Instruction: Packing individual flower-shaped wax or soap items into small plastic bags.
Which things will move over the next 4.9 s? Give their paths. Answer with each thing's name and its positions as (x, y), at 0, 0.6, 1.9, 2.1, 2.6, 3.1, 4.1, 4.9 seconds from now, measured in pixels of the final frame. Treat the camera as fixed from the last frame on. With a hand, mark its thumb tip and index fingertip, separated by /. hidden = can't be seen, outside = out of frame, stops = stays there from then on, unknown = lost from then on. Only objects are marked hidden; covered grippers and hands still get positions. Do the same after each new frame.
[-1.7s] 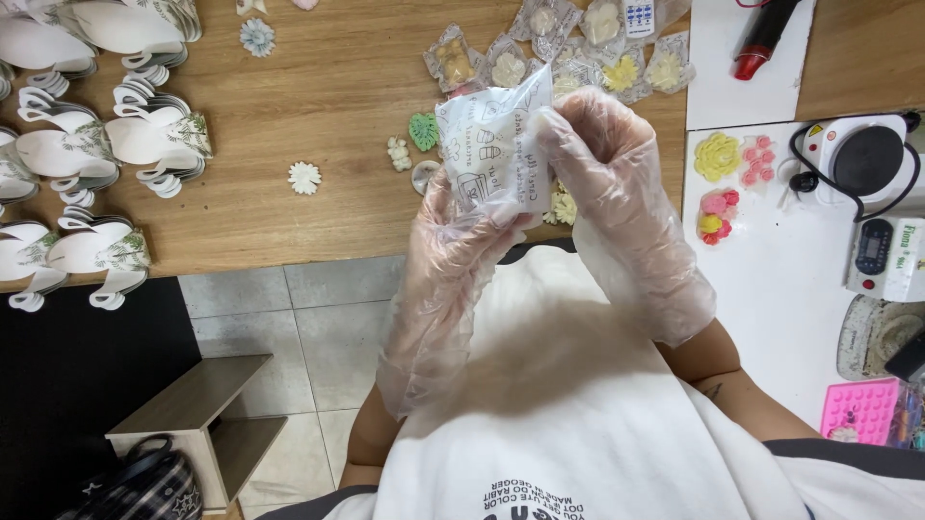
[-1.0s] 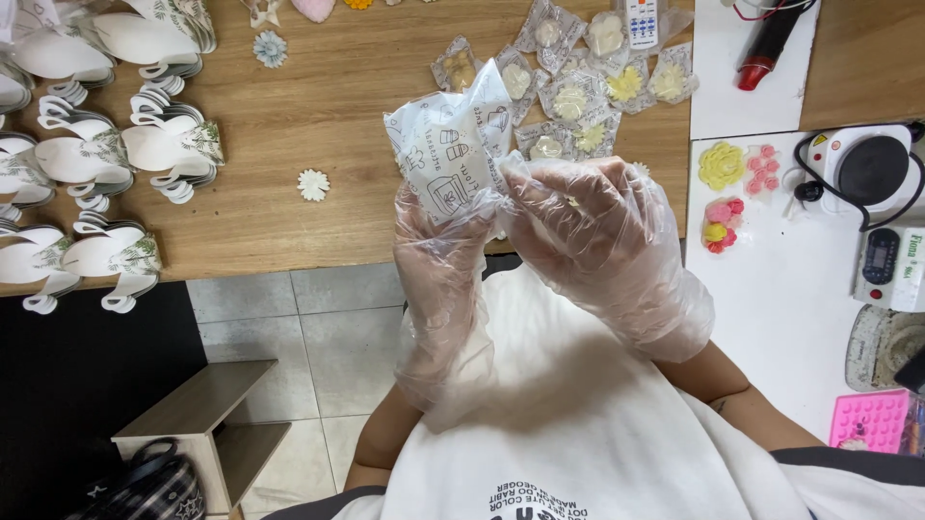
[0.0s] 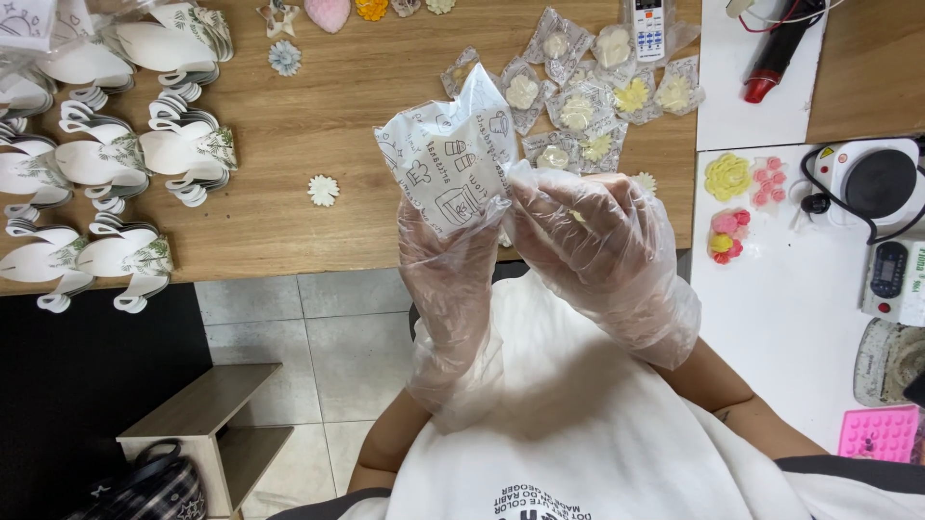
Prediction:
printed plastic bag: (449, 156) (454, 165) (478, 207) (485, 180) (458, 163) (458, 170) (446, 189) (323, 209)
cream layered wax flower: hidden hidden hidden (489, 160) (417, 145) (409, 153) (490, 191) (528, 218)
left hand: (496, 222)/(439, 176) (493, 220)/(438, 174) (444, 223)/(453, 165) (386, 186)/(503, 158) (408, 187)/(402, 70) (442, 189)/(377, 88) (402, 212)/(337, 143) (265, 221)/(242, 175)
right hand: (519, 217)/(512, 185) (535, 190)/(540, 181) (536, 184)/(545, 173) (498, 229)/(488, 209) (536, 204)/(564, 179) (537, 212)/(523, 200) (506, 222)/(500, 169) (515, 260)/(532, 190)

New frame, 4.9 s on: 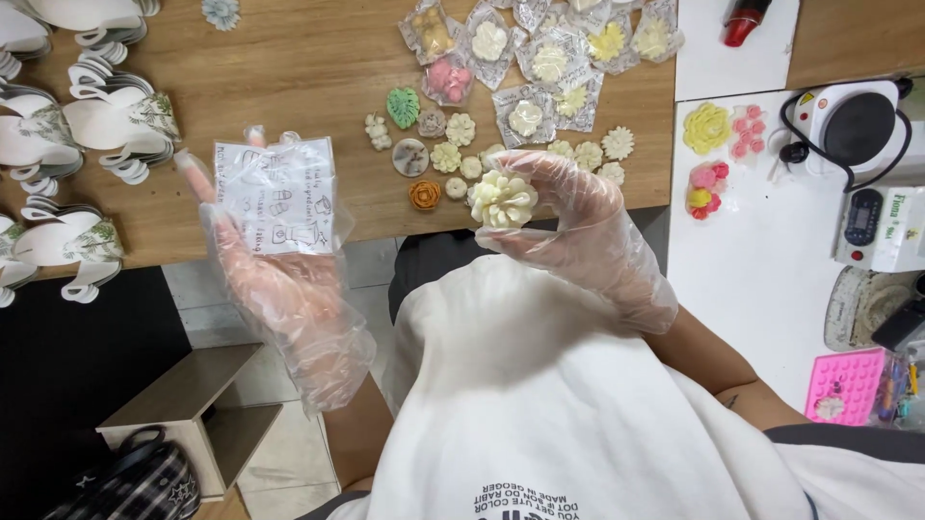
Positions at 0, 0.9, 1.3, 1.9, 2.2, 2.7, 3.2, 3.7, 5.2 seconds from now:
printed plastic bag: (277, 196) (309, 196) (320, 199) (324, 202) (332, 196) (344, 183) (447, 194) (465, 142) (467, 141)
cream layered wax flower: (502, 199) (488, 224) (486, 231) (501, 193) (606, 133) (616, 101) (623, 128) stops
left hand: (209, 215)/(179, 162) (245, 207)/(234, 148) (254, 207)/(252, 150) (263, 210)/(263, 154) (273, 197)/(277, 142) (287, 188)/(292, 129) (389, 170)/(415, 124) (409, 192)/(410, 144) (441, 201)/(395, 117)
right hand: (492, 243)/(505, 166) (482, 260)/(476, 199) (481, 273)/(480, 207) (492, 227)/(497, 175) (591, 152)/(607, 115) (600, 124)/(624, 84) (531, 165)/(539, 97) (485, 146)/(479, 136) (507, 114)/(511, 126)

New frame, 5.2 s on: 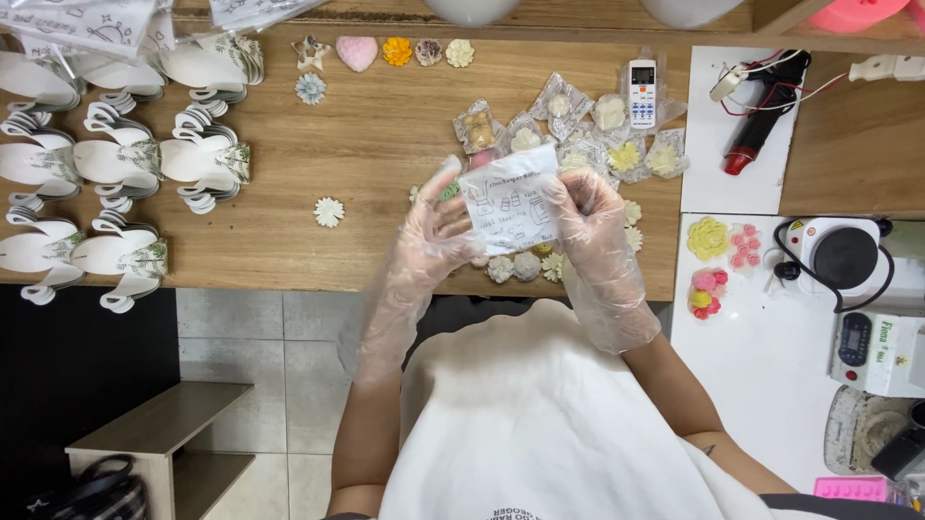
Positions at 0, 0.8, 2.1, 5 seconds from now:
printed plastic bag: (512, 201) (515, 232) (506, 279) hidden
left hand: (482, 245)/(454, 173) (480, 218)/(491, 188) (466, 260)/(469, 255) (309, 97)/(280, 49)
right hand: (549, 184)/(549, 194) (530, 198)/(532, 193) (542, 245)/(523, 226) (726, 128)/(749, 87)

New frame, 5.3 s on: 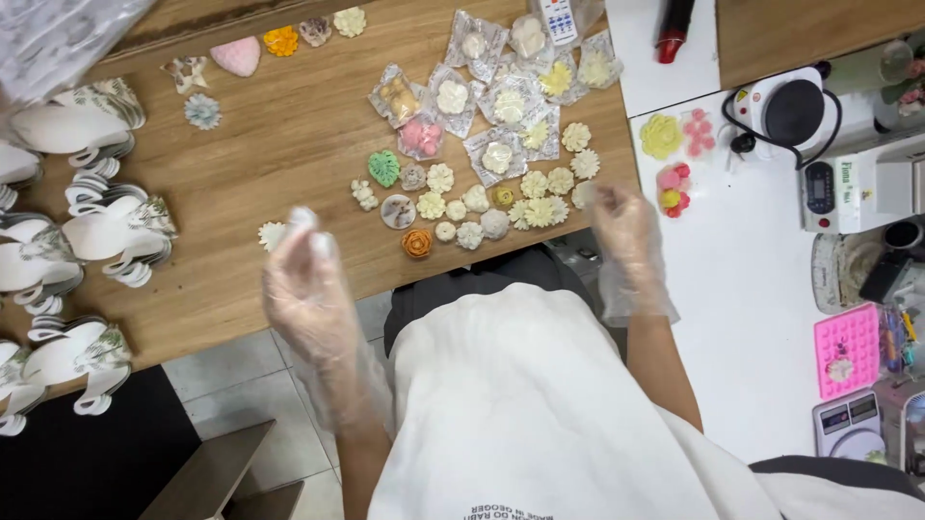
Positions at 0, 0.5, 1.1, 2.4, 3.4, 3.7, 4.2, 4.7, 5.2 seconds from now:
printed plastic bag with pale yellow flower: (597, 65) (601, 73) (600, 70) (423, 163) (427, 265) (412, 272) (373, 233) (394, 219) (373, 212)
left hand: (328, 243)/(309, 228) (428, 250)/(424, 232) (409, 288)/(403, 271) (452, 229)/(394, 147) (462, 275)/(431, 270) (449, 280)/(412, 264) (411, 276)/(402, 251) (394, 250)/(389, 199) (422, 233)/(372, 202)
right hand: (587, 189)/(595, 187) (594, 98)/(601, 74) (597, 88)/(617, 60) (482, 167)/(494, 140) (484, 259)/(493, 244) (473, 262)/(482, 238) (440, 195)/(419, 164) (433, 188)/(435, 161) (430, 226)/(422, 185)

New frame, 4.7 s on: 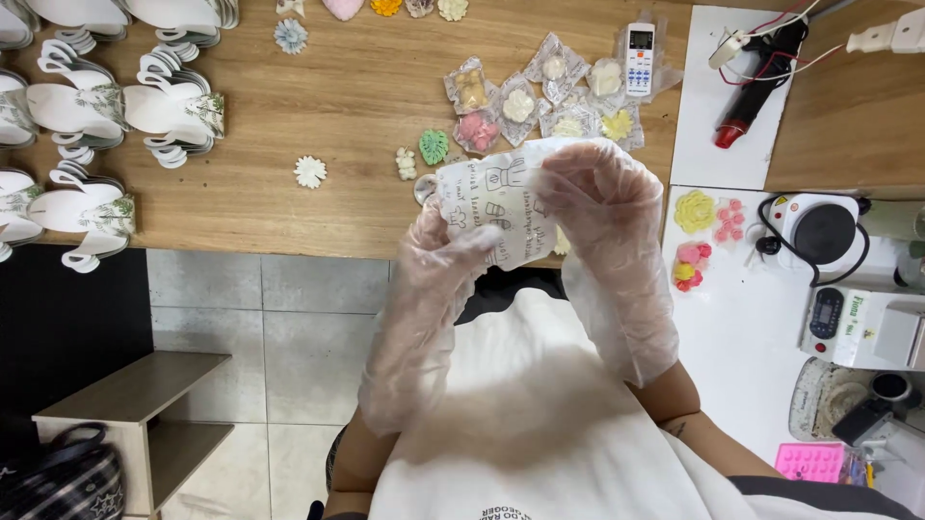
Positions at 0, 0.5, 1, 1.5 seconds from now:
printed plastic bag with pale yellow flower: (499, 205) (487, 193) (494, 214) (514, 220)
left hand: (483, 234)/(483, 184) (513, 227)/(474, 182) (526, 242)/(490, 191) (539, 239)/(513, 203)
right hand: (543, 189)/(555, 164) (531, 224)/(542, 183) (550, 220)/(554, 195) (558, 237)/(563, 199)

